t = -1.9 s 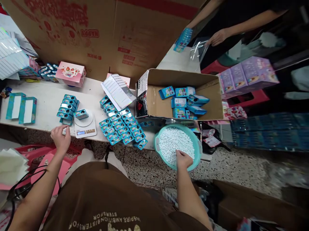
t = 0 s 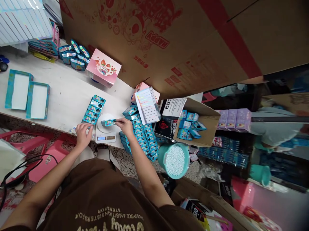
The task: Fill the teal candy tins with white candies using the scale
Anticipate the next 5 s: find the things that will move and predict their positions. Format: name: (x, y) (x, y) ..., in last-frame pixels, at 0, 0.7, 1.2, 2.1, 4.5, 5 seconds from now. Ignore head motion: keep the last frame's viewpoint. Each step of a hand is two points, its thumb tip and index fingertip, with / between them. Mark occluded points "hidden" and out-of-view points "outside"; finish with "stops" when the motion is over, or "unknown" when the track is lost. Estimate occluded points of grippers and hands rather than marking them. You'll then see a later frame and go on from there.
teal candy tin: (109, 123) (109, 123) (112, 120) (88, 121) (67, 102) (67, 102)
teal display tray with white base: (38, 101) (38, 101) (38, 101) (38, 101) (86, 120) (90, 121)
left hand: (92, 127)/(93, 126) (98, 126)/(99, 125) (114, 125)/(114, 118) (86, 128)/(93, 124) (88, 132)/(88, 127) (127, 132)/(125, 125)
right hand: (115, 123)/(116, 121) (131, 138)/(132, 136) (136, 143)/(135, 145) (129, 142)/(127, 142) (126, 114)/(123, 115) (176, 161)/(169, 158)

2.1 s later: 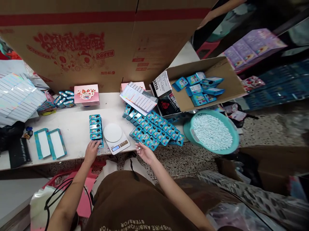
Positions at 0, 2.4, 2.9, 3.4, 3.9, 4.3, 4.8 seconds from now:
teal candy tin: (97, 142) (74, 136) stops
teal candy tin: (135, 132) (135, 132) (135, 132) (133, 129) (132, 129) (123, 129) (111, 131)
teal display tray with white base: (57, 144) (95, 142) (98, 142) stops
left hand: (97, 148)/(101, 142) (102, 151)/(101, 147) (132, 135)/(127, 129) (141, 131)/(136, 126) (140, 130)/(135, 127) (130, 131)/(124, 128) (118, 133)/(109, 130)
right hand: (138, 142)/(137, 143) (122, 120)/(121, 122) (207, 137)/(197, 138) (213, 148)/(201, 149) (218, 145)/(207, 146) (214, 135)/(215, 135) (206, 132)/(208, 133)

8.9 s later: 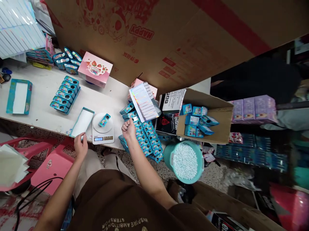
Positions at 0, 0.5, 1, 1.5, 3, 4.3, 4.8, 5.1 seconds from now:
teal candy tin: (104, 120) (104, 117) (211, 146) (210, 150) (107, 119) (88, 111) (89, 107) (90, 104)
handful of white candies: hidden (154, 152) (181, 186) (178, 197) (155, 175) (151, 177) (154, 176) (155, 174)
left hand: (85, 136)/(86, 133) (108, 123)/(100, 115) (208, 151)/(218, 144) (212, 154)/(216, 150) (99, 122)/(97, 113) (81, 113)/(88, 108) (84, 109)/(90, 104) (88, 106)/(90, 100)
right hand: (132, 115)/(129, 124) (158, 145)/(156, 153) (189, 180)/(182, 184) (187, 193)/(180, 195) (159, 169)/(157, 176) (153, 170)/(153, 176) (156, 168)/(156, 174) (159, 167)/(157, 173)

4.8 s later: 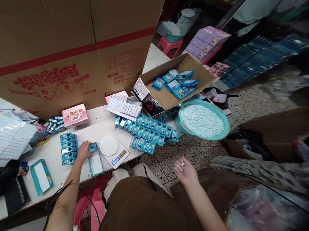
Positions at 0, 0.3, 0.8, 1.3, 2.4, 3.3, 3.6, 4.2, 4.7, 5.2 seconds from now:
teal candy tin: (135, 141) (135, 141) (135, 141) (129, 141) (107, 146) (108, 149) stops
handful of white candies: (183, 164) (182, 162) (181, 152) (194, 148) (181, 156) (164, 157) (133, 150) hidden hidden hidden
left hand: (90, 151)/(92, 144) (91, 147)/(91, 141) (130, 149)/(130, 139) (130, 143)/(134, 140) (112, 149)/(102, 143) (104, 167)/(95, 162) (107, 166)/(99, 162) (113, 167)/(106, 163) (128, 176)/(120, 172) (128, 179)/(122, 176)
right hand: (179, 156)/(183, 162) (180, 153)/(182, 160) (179, 145)/(182, 151) (190, 141)/(195, 147) (176, 148)/(181, 154) (160, 150)/(164, 155) (132, 142)/(134, 146) (199, 118)/(199, 124) (195, 121)/(197, 126) unknown

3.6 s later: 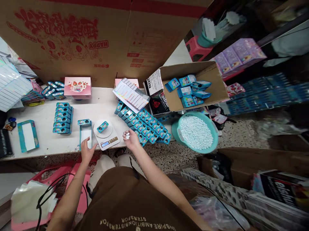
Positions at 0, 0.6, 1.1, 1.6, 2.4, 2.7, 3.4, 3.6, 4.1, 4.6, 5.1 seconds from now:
handful of white candies: (127, 135) hidden hidden hidden (118, 125) (107, 124) (104, 126) (104, 125) hidden hidden hidden
left hand: (97, 143)/(91, 137) (102, 145)/(96, 140) (114, 157)/(107, 152) (114, 159)/(109, 155) (95, 144)/(94, 142) (95, 142)/(95, 139) (97, 141)/(96, 137) (96, 141)/(96, 138) (95, 141)/(95, 139) stops
right hand: (129, 128)/(129, 132) (199, 126)/(197, 131) (192, 128)/(191, 133) unknown

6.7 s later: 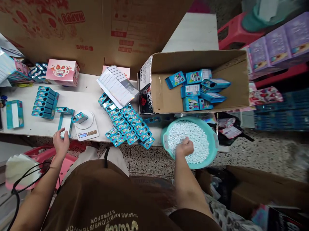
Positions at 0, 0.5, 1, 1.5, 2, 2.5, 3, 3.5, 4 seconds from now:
handful of white candies: hidden (185, 149) (99, 120) (82, 115) (75, 118) (72, 118) hidden hidden hidden
left hand: (66, 132)/(65, 129) (63, 131)/(63, 128) (64, 128)/(66, 126) (63, 133)/(66, 131) (61, 132)/(63, 131) (61, 132)/(63, 130) (62, 132)/(64, 130) (71, 132)/(73, 130) (69, 132)/(71, 131)
right hand: (188, 138)/(183, 140) (189, 141)/(189, 146) (103, 114)/(100, 117) (88, 109)/(81, 111) (81, 112)/(74, 115) (78, 112)/(71, 116) (81, 112)/(75, 115) (95, 119)/(92, 121) (97, 125)/(96, 127)

